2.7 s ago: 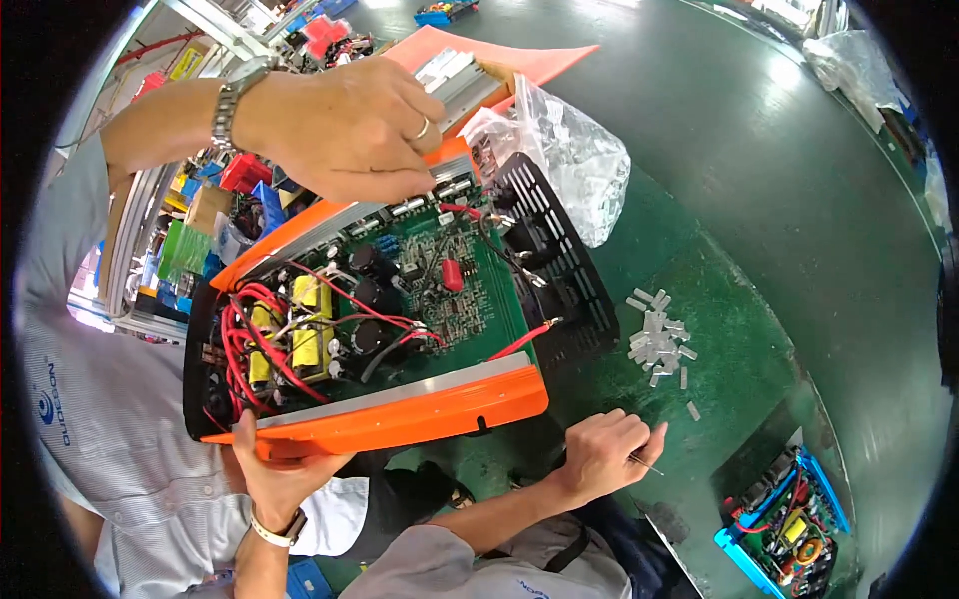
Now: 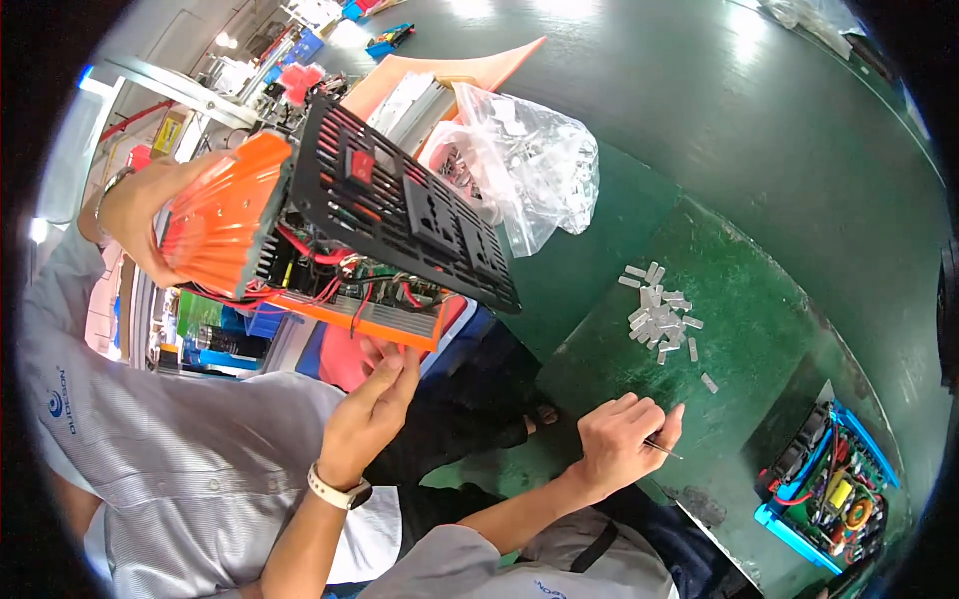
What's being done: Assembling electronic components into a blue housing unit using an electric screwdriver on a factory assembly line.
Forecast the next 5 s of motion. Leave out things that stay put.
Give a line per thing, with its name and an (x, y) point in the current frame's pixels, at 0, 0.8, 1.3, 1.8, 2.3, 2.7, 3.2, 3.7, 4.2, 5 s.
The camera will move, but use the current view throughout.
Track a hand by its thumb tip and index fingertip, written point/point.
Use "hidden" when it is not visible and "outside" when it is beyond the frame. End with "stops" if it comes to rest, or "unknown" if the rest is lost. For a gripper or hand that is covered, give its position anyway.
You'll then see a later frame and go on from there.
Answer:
metal tweezers: (661, 449) hidden hidden hidden (716, 546) (773, 532) (747, 513) (762, 520) (777, 535) (764, 463)
small metal clip: hidden (611, 319) (688, 453) (732, 562) (743, 577) (780, 556) (752, 544) (775, 554) (781, 535) (789, 504)
left hand: (674, 409)/(643, 435) (601, 335)/(596, 320) (627, 318)/(635, 309) (729, 555)/(742, 540) (748, 536)/(733, 526) (770, 544)/(781, 525) (745, 526)/(751, 511) (764, 527)/(768, 507) (766, 562)/(773, 547) (750, 471)/(755, 452)
right hand: (822, 590)/outside (826, 597)/(844, 596) (783, 593)/(800, 592) (727, 573)/(746, 553) (752, 570)/(760, 564) (779, 566)/(784, 551) (754, 549)/(761, 533) (776, 555)/(784, 538) (781, 567)/(781, 559) outside/(555, 582)

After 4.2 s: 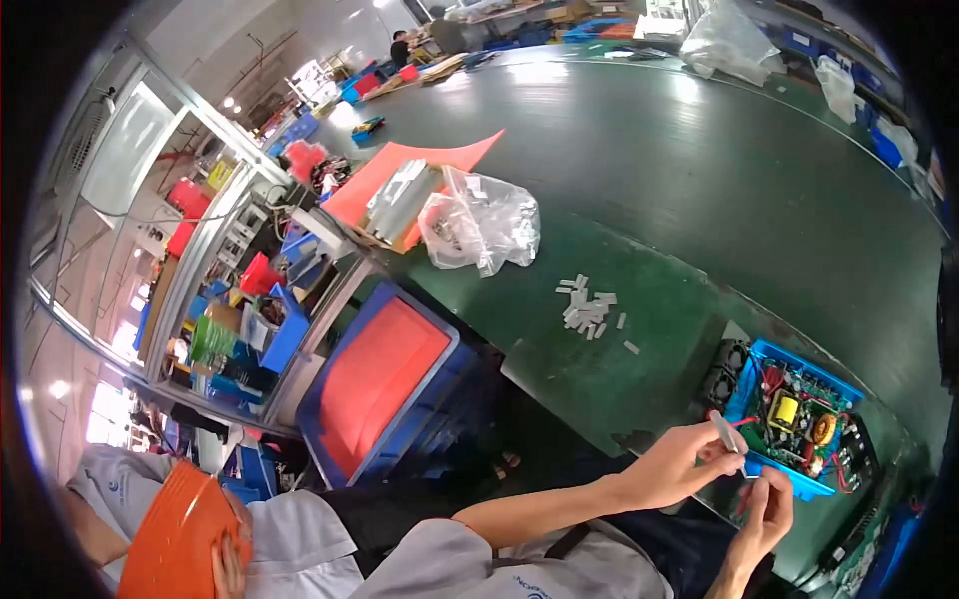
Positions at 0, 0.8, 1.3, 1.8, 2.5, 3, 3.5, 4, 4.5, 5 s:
metal tweezers: (728, 439) (692, 388) (724, 373) (686, 349) (701, 413) (700, 426) (708, 422) (712, 402) (712, 388) (711, 389)
black electric screwdriver: (850, 536) (850, 536) (850, 536) (850, 536) (850, 536) (881, 468) (760, 577) (699, 542) (685, 521) (690, 514)
small metal clip: (738, 445) (735, 418) (757, 413) (724, 380) (743, 429) hidden hidden hidden hidden hidden
left hand: (729, 465)/(732, 454) (679, 395)/(681, 383) (726, 389)/(729, 375) (696, 359)/(697, 350) (708, 411)/(714, 408) (708, 428)/(714, 425) (713, 428)/(718, 424) (721, 413)/(724, 411) (720, 398)/(725, 387) (719, 399)/(722, 391)
right hand: (758, 480)/(756, 475) (524, 483)/(492, 408) (741, 550)/(723, 545) outside (817, 553)/(837, 543) (807, 542)/(842, 528) (690, 583)/(695, 580) (649, 565)/(664, 553) (677, 556)/(675, 539) (684, 549)/(675, 532)

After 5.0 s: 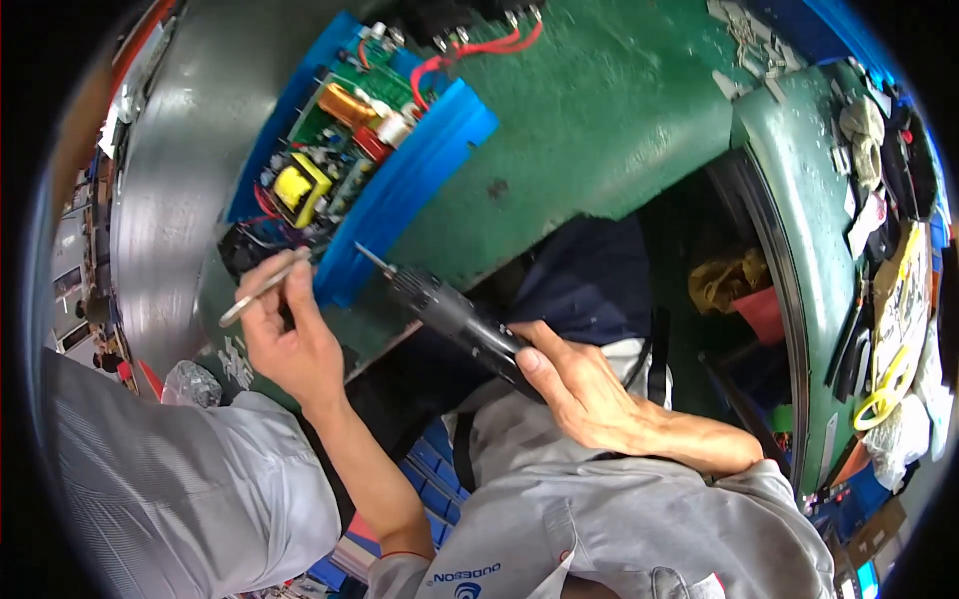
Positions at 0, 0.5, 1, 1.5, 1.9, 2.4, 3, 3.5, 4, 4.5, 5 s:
metal tweezers: (267, 286) (287, 286) (291, 287) (320, 267) (325, 271) (332, 277) hidden hidden (391, 290) (382, 298) (389, 304)
black electric screwdriver: (465, 329) (484, 336) (480, 332) (512, 338) (508, 336) (497, 340) (512, 330) (475, 313) (493, 322) (503, 338) (502, 349)
left hand: (291, 266)/(282, 258) (307, 272)/(297, 264) (312, 271)/(303, 265) (333, 264)/(323, 260) (337, 268)/(325, 265) (347, 277)/(326, 271) (352, 275)/(327, 268) (316, 293)/(306, 279) (376, 284)/(359, 261) (369, 289)/(355, 262) (371, 293)/(363, 263)
right hand: (523, 353)/(509, 334) (542, 356)/(524, 338) (536, 352)/(520, 335) (557, 311)/(509, 361) (557, 317)/(512, 363) (577, 333)/(539, 377) (573, 411)/(542, 397) (538, 390)/(535, 389) (534, 391)/(528, 376) (558, 347)/(533, 364) (561, 339)/(524, 368)

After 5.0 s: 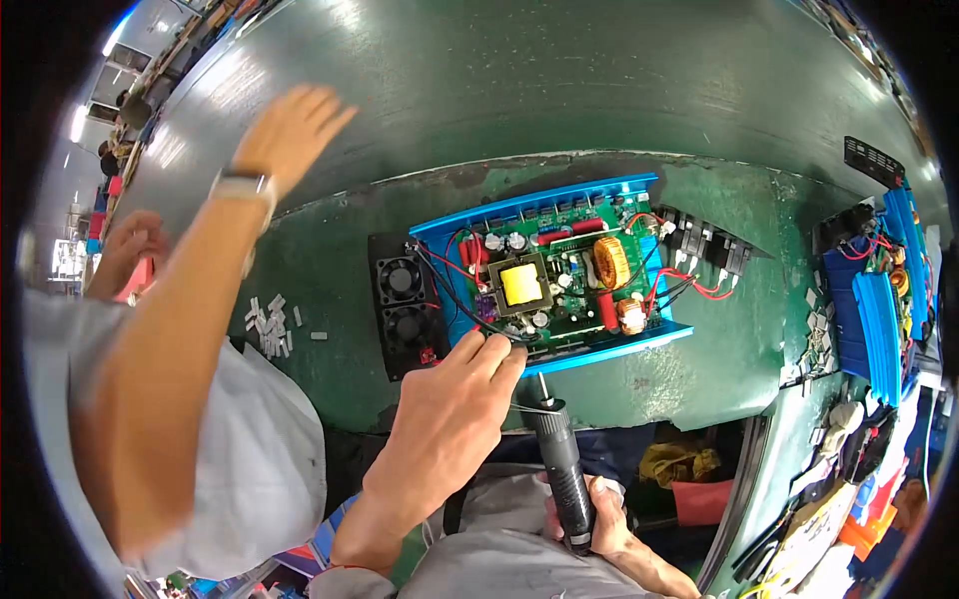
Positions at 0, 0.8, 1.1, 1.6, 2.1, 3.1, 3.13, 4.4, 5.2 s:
blue housing with circuit board: (547, 277) (547, 277) (547, 277) (629, 297) (635, 322) (634, 270) stops
metal tweezers: (517, 407) (555, 189) (550, 177) (543, 275) (486, 330) (453, 419) (454, 420) (468, 450) (557, 395)
black electric screwdriver: (563, 472) (681, 437) (749, 376) (784, 330) (788, 319) stops
small metal clip: hidden hidden hidden hidden hidden hidden hidden (547, 430) (634, 397)
left hand: (503, 388)/(511, 360) (564, 195)/(512, 194) (556, 186)/(510, 186) (551, 279)/(536, 334) (518, 339)/(519, 301) (451, 375)/(454, 363) (417, 373)/(424, 360) (538, 428)/(535, 420) (572, 406)/(568, 376)
right hand: (596, 477)/(538, 477) (679, 453)/(653, 435) (702, 423)/(720, 390) (758, 386)/(791, 364) (697, 442)/(690, 425) (747, 348)/(765, 328) (743, 350)/(759, 331) (566, 432)/(566, 409) (641, 404)/(638, 386)

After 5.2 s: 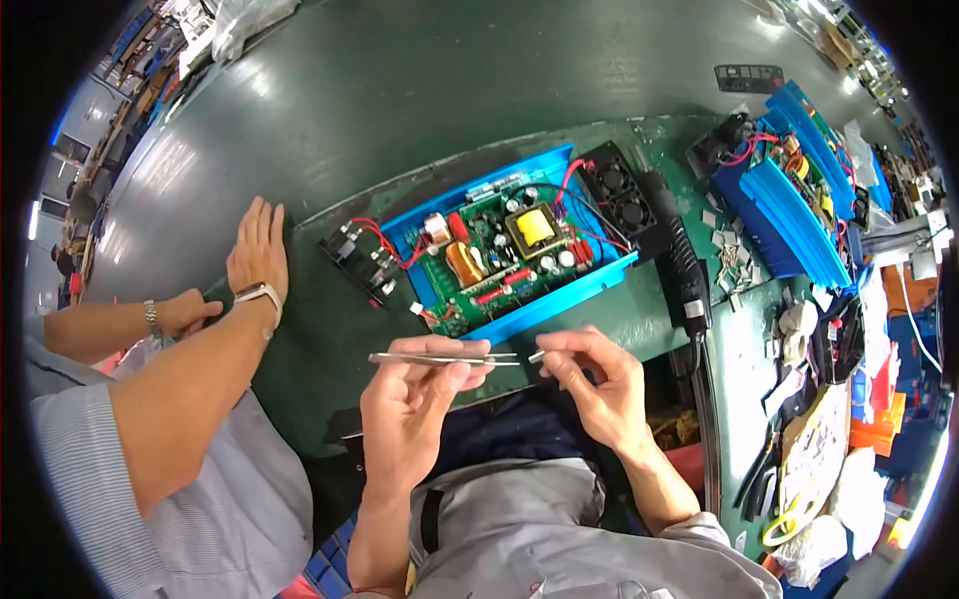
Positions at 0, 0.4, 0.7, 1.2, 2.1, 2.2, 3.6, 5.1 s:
metal tweezers: (444, 358) (469, 353) (441, 347) (466, 331) hidden hidden (475, 288) (522, 340)
black electric screwdriver: (677, 252) (677, 252) (677, 252) (677, 252) (651, 365) (644, 373) (569, 409) (601, 434)
small metal clip: (536, 355) (544, 355) (504, 332) (524, 291) hidden hidden (519, 287) hidden
left hand: (458, 364)/(452, 342) (485, 363)/(474, 344) (462, 349)/(452, 336) (487, 326)/(474, 310) (523, 283)/(521, 276) (520, 290)/(517, 282) (496, 287)/(489, 272) (531, 336)/(536, 322)
right hand: (545, 360)/(538, 344) (553, 356)/(544, 343) (577, 325)/(581, 296) (578, 324)/(562, 291) (634, 426)/(657, 389) (623, 434)/(643, 402) (602, 438)/(565, 426) (628, 477)/(575, 474)

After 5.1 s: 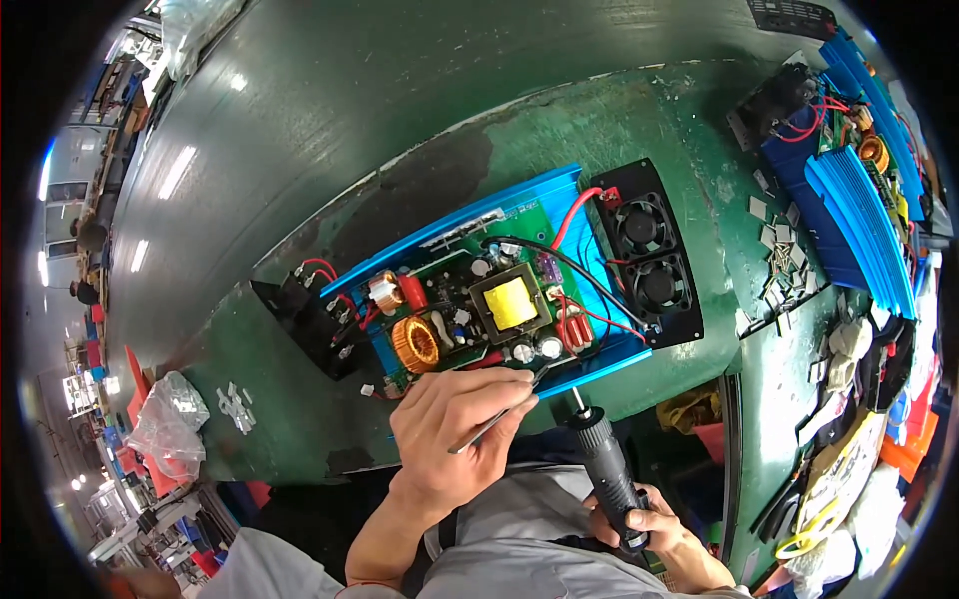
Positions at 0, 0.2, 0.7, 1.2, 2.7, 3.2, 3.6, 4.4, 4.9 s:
metal tweezers: (499, 412) (369, 469) (537, 421) (546, 444) (300, 421) (300, 421) hidden hidden hidden
black electric screwdriver: (607, 476) (608, 475) (605, 472) (616, 473) (689, 401) (612, 475) (522, 468) stops
small metal clip: hidden hidden hidden hidden hidden (234, 392) (420, 388) (433, 367) hidden
left hand: (514, 397)/(513, 393) (442, 410)/(455, 400) (522, 406)/(534, 371) (525, 409)/(531, 382) (255, 405)/(245, 401) (237, 406)/(233, 403) (402, 401)/(398, 384) (414, 373)/(422, 366) (418, 372)/(426, 366)
right hand: (632, 523)/(580, 506) (619, 521)/(583, 498) (653, 482)/(582, 491) (655, 471)/(578, 482) (699, 417)/(663, 423) (588, 514)/(595, 471) (524, 512)/(539, 468) (560, 482)/(520, 479) (569, 491)/(523, 469)

